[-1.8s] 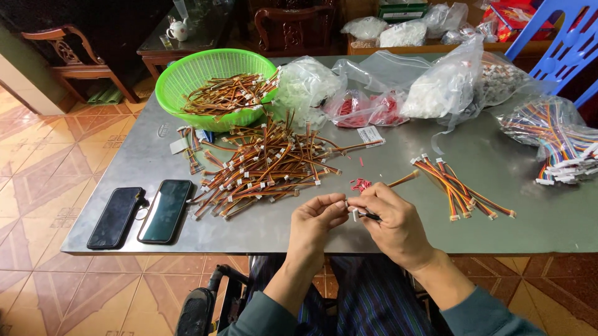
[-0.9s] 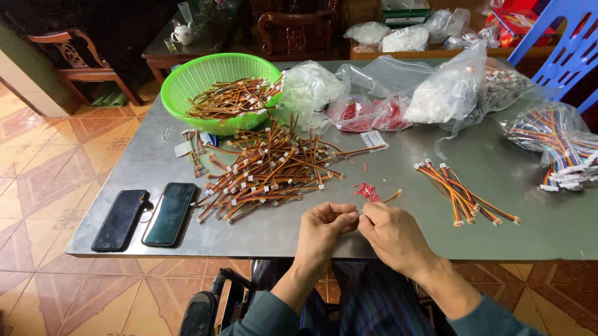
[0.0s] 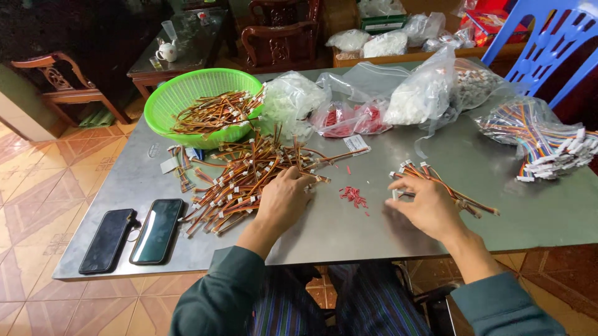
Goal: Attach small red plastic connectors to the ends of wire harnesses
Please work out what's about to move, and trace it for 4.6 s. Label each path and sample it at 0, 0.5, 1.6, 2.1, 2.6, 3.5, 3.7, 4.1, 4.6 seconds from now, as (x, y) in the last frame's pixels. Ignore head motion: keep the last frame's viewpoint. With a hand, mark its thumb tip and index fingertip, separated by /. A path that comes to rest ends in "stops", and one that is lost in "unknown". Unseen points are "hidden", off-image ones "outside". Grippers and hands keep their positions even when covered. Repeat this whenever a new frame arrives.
white plug tool with black wires: (401, 195) (374, 216) (353, 225) (351, 225) (346, 219) (409, 183) (392, 194) (371, 196) (377, 197)
orange wire harness: (301, 180) (300, 158) (368, 204) (357, 208) (363, 210) (422, 187) hidden hidden hidden
left hand: (309, 196)/(314, 183) (305, 162)/(311, 158) (328, 212)/(328, 206) (332, 214)/(333, 208) (338, 215)/(337, 210) (282, 186)/(284, 174) (279, 185)/(284, 179) (266, 153)/(272, 143) (269, 134)/(270, 137)
right hand: (388, 204)/(389, 186) (371, 219)/(372, 215) (342, 212)/(336, 209) (340, 219)/(334, 213) (348, 218)/(360, 230) (402, 193)/(411, 179) (386, 202)/(385, 196) (372, 201)/(364, 194) (379, 198)/(377, 197)

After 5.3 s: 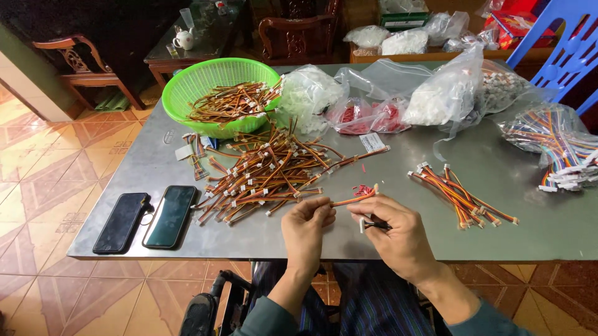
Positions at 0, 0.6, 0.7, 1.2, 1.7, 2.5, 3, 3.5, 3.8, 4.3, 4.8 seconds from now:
white plug tool with black wires: (372, 224) (371, 223) (370, 225) (361, 219) (360, 218) (425, 189) (391, 199) (399, 193) (394, 198) (387, 207) (370, 221)
orange wire harness: (355, 199) (395, 206) (392, 207) (391, 211) (390, 207) (440, 192) hidden hidden hidden hidden hidden
orange wire harness: hidden hidden hidden hidden hidden hidden (296, 147) (299, 126) (286, 130) (354, 180) (389, 199)
left hand: (328, 205)/(330, 200) (347, 212)/(347, 208) (348, 213)/(350, 209) (354, 217)/(352, 216) (356, 216)/(353, 213) (269, 212)/(266, 214) (293, 156)/(292, 155) (294, 131)/(296, 123) (280, 137)/(281, 130) (319, 195)/(317, 188) (348, 208)/(346, 203)
right hand: (358, 219)/(347, 208) (370, 223)/(351, 209) (368, 224)/(349, 209) (368, 218)/(381, 230) (363, 222)/(374, 229) (409, 196)/(420, 183) (387, 205)/(380, 196) (396, 196)/(389, 191) (388, 205)/(386, 201) (384, 203)/(379, 202) (361, 211)/(353, 206)

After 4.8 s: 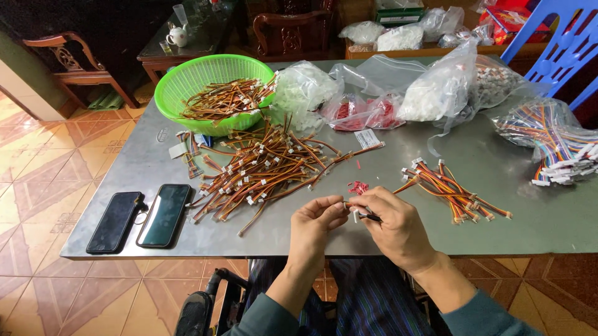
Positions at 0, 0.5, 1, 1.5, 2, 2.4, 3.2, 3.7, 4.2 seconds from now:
white plug tool with black wires: (365, 217) (364, 219) (356, 211) (373, 206) hidden hidden (389, 191) (385, 198) (359, 215)
orange wire harness: (384, 195) (372, 203) (372, 202) (379, 204) (388, 201) (431, 183) hidden hidden hidden
orange wire harness: hidden hidden hidden hidden hidden (324, 171) (326, 159) (340, 169) (380, 187)
left hand: (343, 204)/(341, 199) (344, 209)/(346, 203) (349, 209)/(350, 207) (346, 206)/(347, 203) (320, 193)/(312, 188) (316, 192)/(309, 192) (312, 190)/(308, 186) (315, 193)/(313, 187) (342, 205)/(339, 199)
right hand: (356, 207)/(348, 202) (357, 216)/(345, 204) (361, 211)/(373, 223) (370, 210)/(378, 209) (375, 206)/(388, 211) (415, 180)/(420, 184) (390, 193)/(386, 185) (377, 191)/(368, 190) (352, 205)/(345, 201)

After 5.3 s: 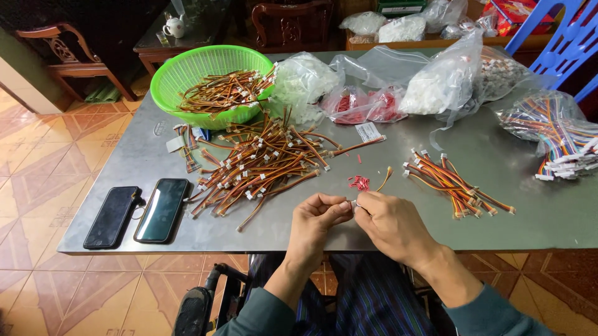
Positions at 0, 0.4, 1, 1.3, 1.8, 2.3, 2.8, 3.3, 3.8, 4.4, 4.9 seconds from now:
white plug tool with black wires: (355, 204) hidden hidden hidden (388, 192) (389, 192) (380, 201) (372, 206) (368, 211) (371, 203) (372, 196)
orange wire harness: (377, 189) (375, 187) (384, 196) (411, 188) hidden hidden hidden hidden hidden hidden hidden
orange wire harness: hidden hidden hidden hidden (247, 101) (344, 170) (351, 173) (383, 183) (373, 191) (382, 191) (377, 195)
left hand: (349, 204)/(345, 200) (344, 203)/(342, 201) (264, 182)/(268, 172) (258, 165)/(262, 161) (233, 109)/(234, 97) (303, 181)/(302, 176) (315, 188)/(312, 183) (341, 195)/(339, 189) (348, 196)/(349, 192) (357, 202)/(353, 198) (352, 202)/(346, 195)
right hand: (357, 208)/(369, 218) (352, 210)/(362, 217) (368, 199)/(384, 203) (390, 187)/(404, 192) (378, 199)/(373, 193) (389, 195)/(385, 191) (383, 198)/(380, 196) (365, 200)/(352, 190) (357, 203)/(349, 198) (361, 210)/(374, 217) (372, 202)/(372, 198)

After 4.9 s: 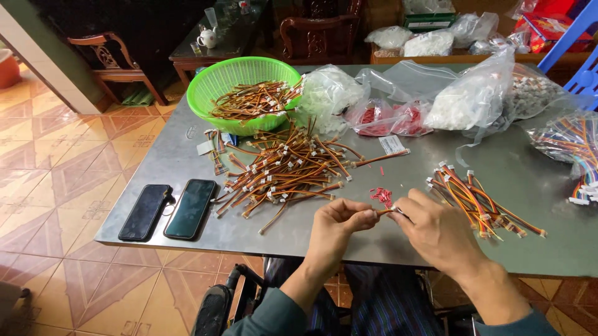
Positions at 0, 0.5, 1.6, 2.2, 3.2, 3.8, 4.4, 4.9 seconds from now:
white plug tool with black wires: (397, 210) (422, 198) (402, 217) (402, 221) (392, 212) (423, 200) (451, 190) (414, 206)
orange wire harness: hidden hidden (379, 189) (413, 207) (419, 210) (412, 206) (460, 195) hidden
left hand: (376, 214)/(370, 207) (274, 196)/(280, 192) (343, 201)/(342, 195) (369, 208)/(368, 203) (379, 213)/(378, 208) (384, 218)/(385, 214) (286, 209)/(282, 198) (307, 199)/(302, 197)
right hand: (396, 216)/(396, 212) (421, 202)/(410, 193) (405, 216)/(403, 217) (392, 218)/(382, 204) (397, 215)/(412, 230) (396, 223)/(405, 236) (439, 196)/(450, 187) (406, 213)/(400, 205)

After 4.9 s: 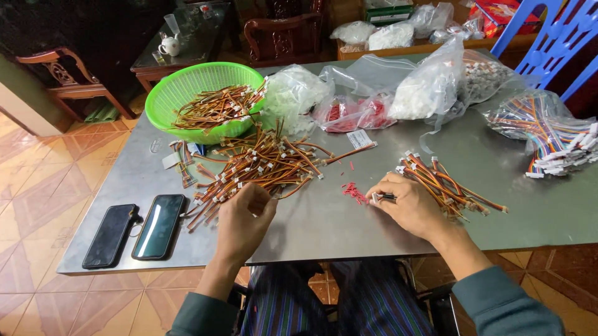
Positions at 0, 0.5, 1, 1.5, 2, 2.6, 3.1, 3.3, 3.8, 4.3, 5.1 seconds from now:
white plug tool with black wires: (382, 197) (381, 200) (368, 211) (357, 215) (360, 208) (355, 206) (426, 183) (396, 188) (346, 172) (386, 185) (366, 219)
orange wire harness: (292, 191) (302, 186) (336, 182) (380, 196) (379, 193) (383, 193) (437, 185) hidden hidden hidden hidden
orange wire harness: hidden hidden hidden hidden hidden hidden hidden hidden (278, 143) (273, 160) (391, 201)
left hand: (276, 203)/(271, 201) (282, 200)/(282, 197) (302, 198)/(302, 190) (337, 206)/(337, 200) (339, 208)/(336, 204) (341, 206)/(339, 203) (332, 190)/(330, 186) (324, 193)/(321, 186) (274, 158)/(277, 151) (266, 174)/(267, 167) (344, 207)/(342, 201)
right hand: (375, 204)/(369, 197) (383, 194)/(380, 195) (355, 205)/(346, 203) (352, 214)/(343, 208) (355, 211)/(358, 214) (346, 216)/(349, 201) (419, 191)/(425, 177) (392, 191)/(386, 186) (348, 178)/(344, 172) (388, 191)/(379, 186) (358, 207)/(349, 203)

